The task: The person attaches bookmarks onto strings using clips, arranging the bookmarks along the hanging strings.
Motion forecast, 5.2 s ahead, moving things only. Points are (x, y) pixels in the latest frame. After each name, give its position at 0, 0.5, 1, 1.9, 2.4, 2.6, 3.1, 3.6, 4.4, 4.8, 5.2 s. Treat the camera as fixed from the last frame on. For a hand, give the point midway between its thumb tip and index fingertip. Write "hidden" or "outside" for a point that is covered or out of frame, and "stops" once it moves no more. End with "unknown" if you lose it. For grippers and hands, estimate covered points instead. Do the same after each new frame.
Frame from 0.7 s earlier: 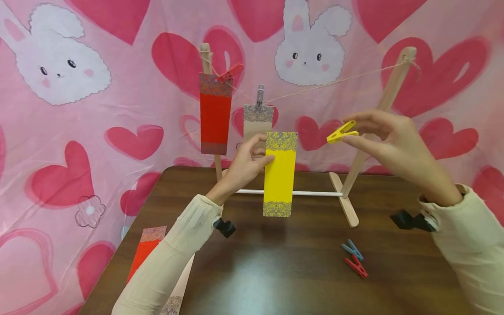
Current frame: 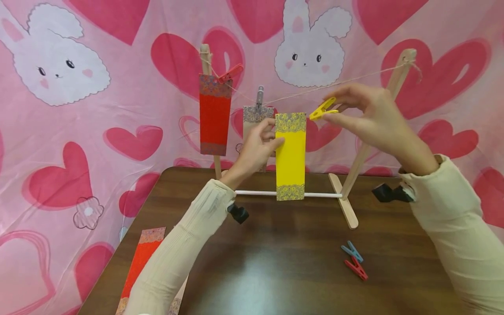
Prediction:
yellow bookmark: (291, 157) (293, 151) (294, 156) (295, 158) (293, 143) stops
yellow clothespin: (324, 109) (306, 89) (301, 97) (299, 109) (296, 102) stops
left hand: (282, 130) (285, 127) (288, 133) (289, 135) (273, 155) (264, 167) (238, 195) (222, 210) (191, 227) (176, 240) (172, 246)
right hand: (326, 108) (307, 86) (300, 91) (296, 104) (310, 93) (320, 106) (335, 147) (345, 173) (365, 222) (368, 244) (364, 247)

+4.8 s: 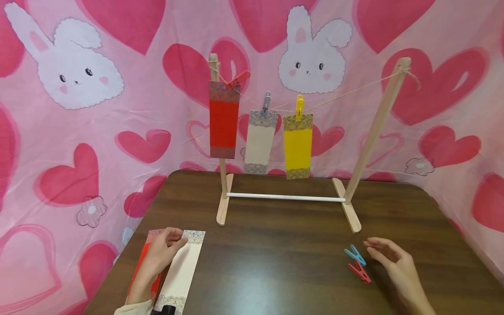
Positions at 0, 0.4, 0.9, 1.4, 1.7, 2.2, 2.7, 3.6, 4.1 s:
cream bookmark: (182, 270) (182, 270) (186, 267) (193, 268) (202, 266) (216, 264) (225, 264) (237, 258) (240, 252)
blue clothespin: (355, 255) (355, 255) (355, 255) (354, 254) (356, 255) (357, 255) (357, 255) (369, 240) (377, 235)
left hand: (182, 239) (179, 245) (183, 262) (191, 261) (199, 253) (211, 249) (220, 251) (230, 251) (234, 244)
right hand: (371, 246) (367, 250) (366, 251) (361, 255) (357, 257) (360, 258) (359, 259) (374, 244) (383, 242)

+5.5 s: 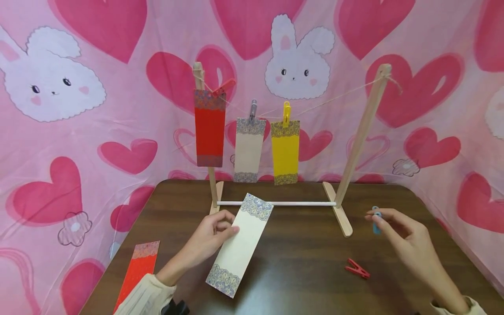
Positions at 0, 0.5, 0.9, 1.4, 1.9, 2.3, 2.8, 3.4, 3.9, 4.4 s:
cream bookmark: (240, 245) (246, 238) (259, 231) (275, 220) (292, 206) (304, 193) (314, 180) (326, 162) stops
blue clothespin: (376, 220) (375, 214) (375, 202) (375, 185) (371, 162) (359, 148) (351, 124) (338, 97) (327, 97) (327, 110)
left hand: (238, 230) (244, 224) (255, 218) (271, 209) (285, 195) (297, 184) (307, 170) (316, 154) stops
right hand: (376, 220) (377, 216) (378, 199) (380, 185) (377, 160) (366, 148) (355, 119) (341, 89) (327, 89) (327, 100)

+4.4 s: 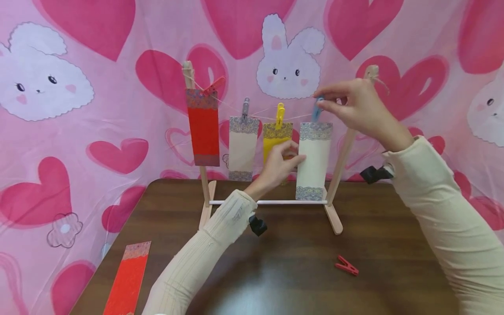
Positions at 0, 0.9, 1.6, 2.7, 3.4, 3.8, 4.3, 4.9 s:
cream bookmark: (313, 162) (306, 147) stops
red bookmark: (128, 282) (128, 282) (128, 282) (128, 282) (128, 282) (136, 286) (144, 284) (149, 288)
left hand: (305, 155) (285, 171) (241, 211) (193, 233) (149, 246) (142, 256) (141, 266) (147, 274)
right hand: (317, 100) (322, 111) (331, 172) (347, 227) (337, 249) (340, 253) stops

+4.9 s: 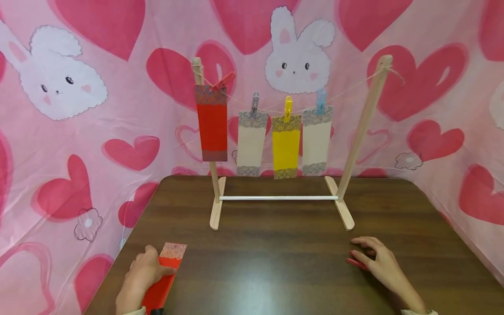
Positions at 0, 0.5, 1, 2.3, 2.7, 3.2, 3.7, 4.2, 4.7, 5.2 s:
red bookmark: (162, 279) (167, 274) (181, 268) (200, 254) (217, 256) (250, 246) (285, 212) (304, 192) (314, 182) (327, 173)
red clothespin: (354, 262) (354, 262) (352, 258) (363, 248) (363, 250) (365, 250) (387, 221) (392, 184) (395, 164) (389, 143)
left hand: (160, 267) (173, 260) (185, 248) (195, 245) (209, 249) (243, 241) (282, 206) (301, 178) (313, 164) (325, 153)
right hand: (354, 249) (353, 250) (352, 254) (361, 243) (362, 248) (364, 246) (389, 218) (396, 184) (401, 163) (394, 146)

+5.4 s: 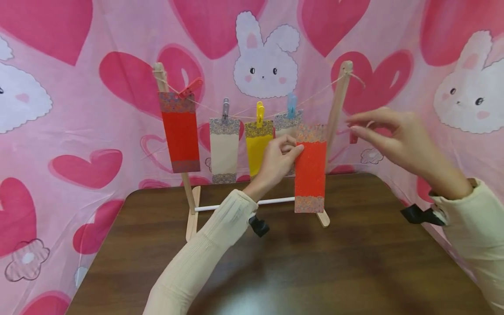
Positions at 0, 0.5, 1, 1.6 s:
red bookmark: (310, 169) (328, 146) (336, 130) (333, 125)
red clothespin: (354, 133) (347, 86) (337, 68) (332, 72)
left hand: (303, 147) (319, 127) (322, 112) (322, 109)
right hand: (353, 127) (350, 77) (337, 56) (331, 58)

